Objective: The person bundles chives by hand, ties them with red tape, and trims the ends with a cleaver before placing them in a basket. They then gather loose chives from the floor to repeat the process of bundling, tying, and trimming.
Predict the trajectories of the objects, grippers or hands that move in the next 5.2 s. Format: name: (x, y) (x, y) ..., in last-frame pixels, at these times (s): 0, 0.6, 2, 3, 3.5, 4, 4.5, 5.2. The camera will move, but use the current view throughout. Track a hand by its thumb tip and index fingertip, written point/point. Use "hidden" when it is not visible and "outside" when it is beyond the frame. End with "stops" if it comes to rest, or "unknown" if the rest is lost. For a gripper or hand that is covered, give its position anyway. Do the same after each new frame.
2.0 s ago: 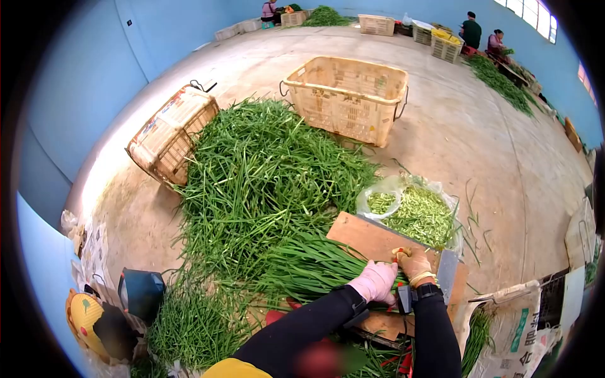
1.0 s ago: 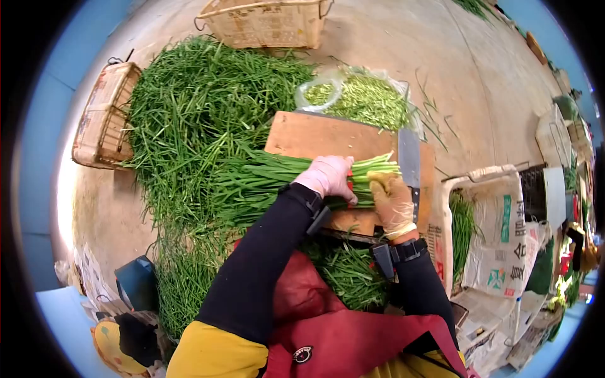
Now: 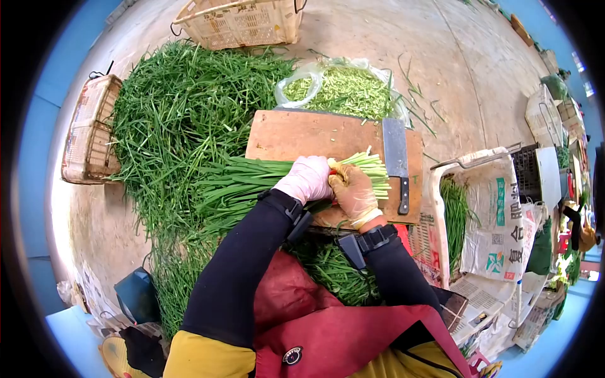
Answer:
bundle of chives: (284, 181) (289, 169) (284, 171) (275, 175) (268, 174) (257, 175) (253, 178) (252, 175)
red tape strip: (332, 171) hidden (314, 169) (309, 175) (305, 176) hidden hidden (296, 168)
cleaver with black handle: (397, 159) (397, 159) (393, 160) (370, 163) (368, 169) stops
left hand: (336, 186)/(330, 169) (329, 181)/(334, 141) (324, 193)/(317, 137) (317, 195)/(314, 141) (315, 194)/(306, 141) (306, 190)/(307, 140) (307, 181)/(303, 148) (303, 177)/(302, 148)
right hand: (334, 171)/(333, 163) (328, 175)/(328, 171) (385, 193)/(390, 179) (373, 200)/(376, 182) (384, 199)/(392, 181) (302, 187)/(302, 179) (295, 179)/(292, 169) (300, 180)/(297, 175)

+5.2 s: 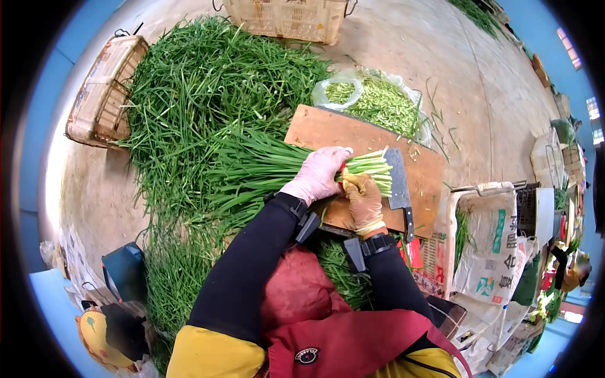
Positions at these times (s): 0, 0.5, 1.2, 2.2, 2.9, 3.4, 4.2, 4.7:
bundle of chives: (295, 168) (284, 169) (283, 172) (276, 181) (299, 175) (307, 177) stops
red tape strip: (341, 170) (345, 174) (350, 188) (353, 184) (357, 180) (359, 176) (353, 185) (351, 188)
left hand: (345, 179)/(349, 152) (341, 178)/(342, 172) (355, 168)/(353, 167) (354, 165)/(350, 161) (362, 166)/(362, 165) (341, 187)/(358, 181) (352, 186)/(354, 185) (353, 169)/(352, 168)
right hand: (345, 182)/(343, 176) (347, 180)/(345, 177) (354, 180)/(352, 179) (366, 174)/(361, 169) (346, 196)/(343, 188) (350, 202)/(345, 192) (359, 169)/(363, 168) (352, 193)/(355, 191)

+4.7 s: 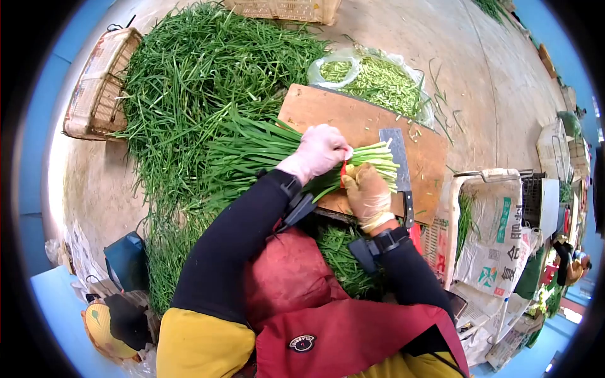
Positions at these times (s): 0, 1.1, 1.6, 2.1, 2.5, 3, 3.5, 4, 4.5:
bundle of chives: (298, 156) (299, 160) (314, 163) (317, 172) (311, 166) (311, 167) (308, 165) (309, 166) (303, 167)
red tape strip: (344, 170) (346, 168) (344, 166) (343, 165) (342, 154) (342, 153) (341, 153) (340, 154) hidden
cleaver with black handle: (398, 167) (398, 167) (400, 165) (413, 173) (430, 193) (410, 187) (404, 186) (400, 173) (394, 162)
left hand: (347, 150)/(346, 148) (351, 149)/(348, 145) (366, 194)/(379, 137) (364, 200)/(386, 148) (371, 188)/(372, 142) (373, 185)/(370, 161) (372, 181)/(369, 163) (372, 183)/(370, 161) (370, 182)/(366, 155)
right hand: (345, 175)/(348, 173) (344, 180)/(347, 175) (413, 193)/(425, 177) (411, 196)/(411, 186) (423, 225)/(442, 190) (403, 228)/(416, 189) (402, 226)/(413, 190) (391, 210)/(406, 174) (385, 196)/(394, 161)

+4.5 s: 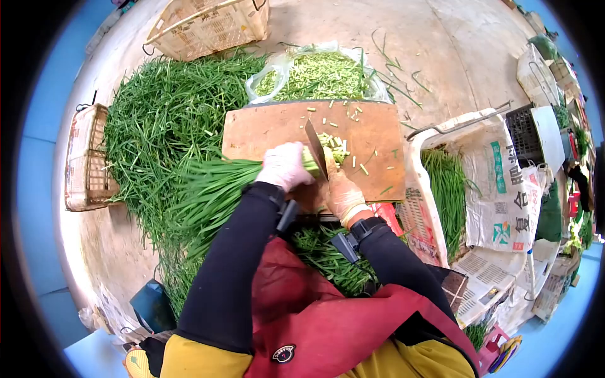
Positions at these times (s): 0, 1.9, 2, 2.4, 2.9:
bundle of chives: (241, 184) (266, 202) (310, 254) (419, 355) outside
red tape strip: hidden (253, 233) (305, 301) outside hidden
cleaver with black handle: (317, 151) (347, 155) stops
left hand: (309, 177)/(299, 154) (252, 200)/(253, 154) (269, 257)/(303, 202) unknown
right hand: (333, 186)/(330, 149) (267, 317)/(308, 229) (294, 333)/(350, 268) (415, 372)/(428, 348) outside/(411, 377)

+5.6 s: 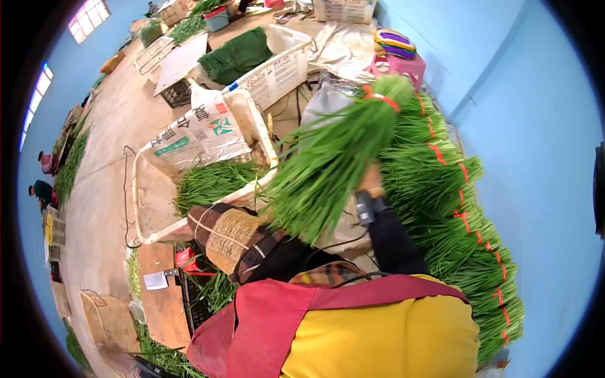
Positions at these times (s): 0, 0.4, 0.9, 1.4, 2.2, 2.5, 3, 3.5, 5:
bundle of chives: (340, 156) (421, 204) hidden hidden hidden hidden hidden hidden hidden
red tape strip: (382, 98) (474, 207) hidden hidden hidden hidden hidden hidden hidden
red tape strip: hidden hidden hidden (186, 283) (185, 282) (152, 308) (165, 311) (163, 313) (166, 306)
white plastic basket with sack liner: (203, 170) (203, 170) (203, 170) (203, 170) (203, 170) (203, 170) (203, 170) (203, 170) (174, 189)
left hand: (99, 343)/(96, 338) (132, 330)/(129, 329) (152, 347)/(150, 349) (215, 308)/(209, 299) (212, 306)/(210, 300) (181, 303)/(194, 293) (148, 315)/(146, 309) (147, 320)/(150, 313) (140, 237)/(139, 238)
right hand: (353, 166)/(352, 156) (441, 219)/(463, 215) (310, 152)/(306, 146) (192, 252)/(178, 248) (187, 276)/(187, 277) (150, 288)/(150, 292) (162, 307)/(168, 310) (162, 302)/(161, 304) (199, 209)/(204, 214)

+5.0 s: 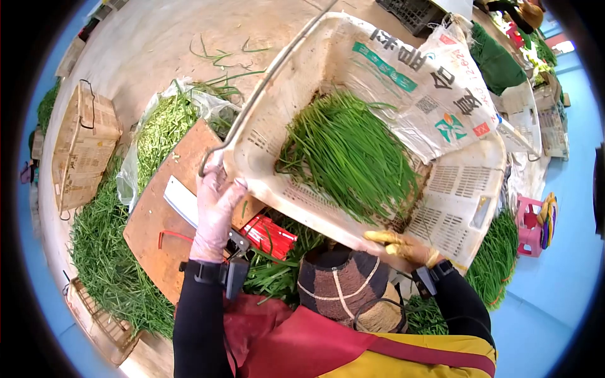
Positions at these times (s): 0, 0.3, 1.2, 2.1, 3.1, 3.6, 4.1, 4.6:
white plastic basket with sack liner: (364, 146) (361, 141) (354, 142) (355, 137) (435, 323) stops
handful of loose chives: (326, 170) (326, 170) (333, 171) (310, 179) hidden outside outside outside
left hand: (243, 179)/(227, 150) (272, 224)/(257, 186) (270, 228)/(256, 184) (268, 223)/(256, 184) unknown
right hand: (389, 249)/(370, 234) (362, 191)/(360, 176) (298, 164)/(312, 141) (301, 184)/(309, 170) unknown

